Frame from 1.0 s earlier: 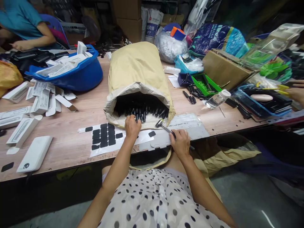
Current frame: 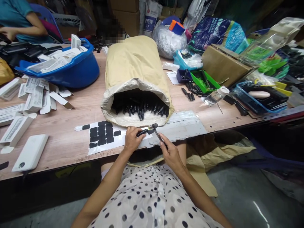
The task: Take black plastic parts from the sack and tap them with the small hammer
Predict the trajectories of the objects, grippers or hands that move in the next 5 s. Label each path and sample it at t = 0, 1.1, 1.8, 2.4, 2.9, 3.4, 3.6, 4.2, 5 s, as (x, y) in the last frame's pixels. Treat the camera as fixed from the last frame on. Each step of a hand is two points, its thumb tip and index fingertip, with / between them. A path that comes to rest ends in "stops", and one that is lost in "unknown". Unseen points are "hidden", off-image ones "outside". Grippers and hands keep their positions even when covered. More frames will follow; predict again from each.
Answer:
small metal hammer with black grip: (160, 138) (155, 141) (168, 125) (167, 127) (168, 126) (167, 127) (168, 126) (153, 137) (169, 125)
black plastic part: hidden hidden hidden hidden hidden (140, 120) (141, 131) stops
left hand: (143, 134)/(143, 132) (144, 135)/(145, 133) (144, 133)/(143, 135) (145, 158)/(147, 154) (141, 106)/(142, 101) (140, 120)/(140, 117) (142, 132)/(143, 130) stops
right hand: (161, 142)/(157, 133) (159, 145)/(153, 136) (168, 127)/(166, 122) (167, 127)/(164, 122) (167, 127)/(164, 122) (165, 126)/(164, 122) (166, 125)/(165, 123) (154, 139)/(148, 132) (167, 125)/(164, 122)

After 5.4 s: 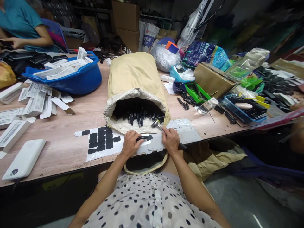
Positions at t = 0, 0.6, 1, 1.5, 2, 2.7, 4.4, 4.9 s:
small metal hammer with black grip: (166, 132) (165, 132) (165, 132) (164, 131) (157, 141) (155, 144) (164, 131) (164, 131)
black plastic part: hidden hidden (131, 121) (140, 133) (139, 138) (139, 138) hidden hidden
left hand: (142, 139)/(142, 139) (144, 166)/(143, 163) (133, 123)/(132, 121) (139, 135)/(139, 133) (140, 139)/(141, 137) (140, 139)/(141, 138) (142, 166)/(142, 166) (139, 117)/(136, 118)
right hand: (164, 132)/(161, 128) (164, 131)/(161, 128) (163, 132)/(160, 128) (163, 131)/(161, 128) (156, 139)/(151, 134) (155, 143)/(149, 138) (161, 130)/(159, 128) (160, 130)/(159, 128)

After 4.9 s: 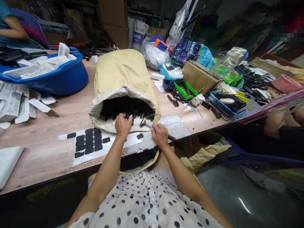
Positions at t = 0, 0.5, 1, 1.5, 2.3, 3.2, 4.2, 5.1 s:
small metal hammer with black grip: (156, 129) (155, 130) (154, 130) (146, 144) (155, 130) (155, 130) (155, 129) (145, 142)
black plastic part: (127, 117) (132, 135) (133, 137) (131, 137) (133, 137) hidden hidden hidden
left hand: (130, 117)/(128, 118) (130, 136)/(130, 135) (133, 139)/(133, 137) (132, 138)/(134, 137) (134, 139)/(134, 136) (135, 165)/(134, 165) (129, 140)/(131, 136) (132, 140)/(132, 139)
right hand: (152, 128)/(151, 126) (152, 128)/(151, 126) (153, 130)/(150, 128) (146, 143)/(139, 137) (153, 130)/(150, 126) (152, 129)/(151, 127) (152, 128)/(150, 127) (143, 142)/(137, 137)

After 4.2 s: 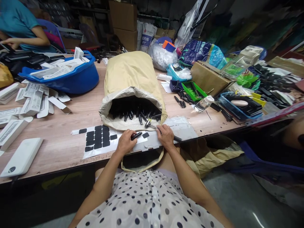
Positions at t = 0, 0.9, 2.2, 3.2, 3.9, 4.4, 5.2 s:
small metal hammer with black grip: (160, 129) (150, 141) (163, 130) (162, 130) (163, 129) (154, 141) (160, 130)
black plastic part: (135, 136) (135, 137) (140, 145) hidden hidden hidden hidden
black plastic part: hidden hidden hidden (139, 119) (138, 136) stops
left hand: (134, 138)/(137, 135) (137, 139)/(137, 138) (141, 146)/(143, 145) (140, 121)/(138, 120) (137, 137)/(139, 135) stops
right hand: (157, 128)/(156, 127) (149, 141)/(142, 136) (160, 129)/(157, 126) (160, 129)/(157, 126) (162, 130)/(158, 126) (154, 141)/(148, 135) (159, 131)/(155, 127)

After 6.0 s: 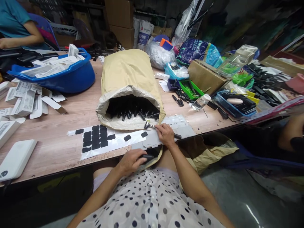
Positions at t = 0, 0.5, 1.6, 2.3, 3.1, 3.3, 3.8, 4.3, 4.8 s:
small metal hammer with black grip: (160, 129) (160, 129) (160, 129) (153, 140) (162, 130) (161, 130) stops
black plastic part: hidden hidden (140, 136) (137, 135) (140, 136) (139, 135) (145, 161) hidden hidden
left hand: (144, 157)/(147, 157) (138, 165)/(138, 166) (140, 137)/(140, 136) (140, 137)/(138, 136) (139, 138)/(139, 136) (140, 136)/(139, 135) (145, 162)/(146, 161) unknown
right hand: (157, 129)/(153, 126) (157, 128)/(154, 126) (156, 128)/(154, 126) (151, 139)/(145, 135) (159, 130)/(156, 127) stops

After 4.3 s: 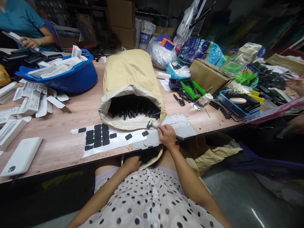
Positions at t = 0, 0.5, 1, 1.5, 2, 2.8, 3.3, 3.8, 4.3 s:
small metal hammer with black grip: (161, 130) (161, 130) (160, 130) (161, 130) (154, 139) (161, 130) stops
black plastic part: hidden (131, 115) (133, 115) (137, 133) (137, 133) (138, 134) (147, 147) hidden hidden
right hand: (159, 129)/(157, 126) (159, 129)/(156, 126) (158, 129)/(156, 127) (157, 128)/(156, 127) (151, 138)/(146, 134) (158, 129)/(155, 126) stops

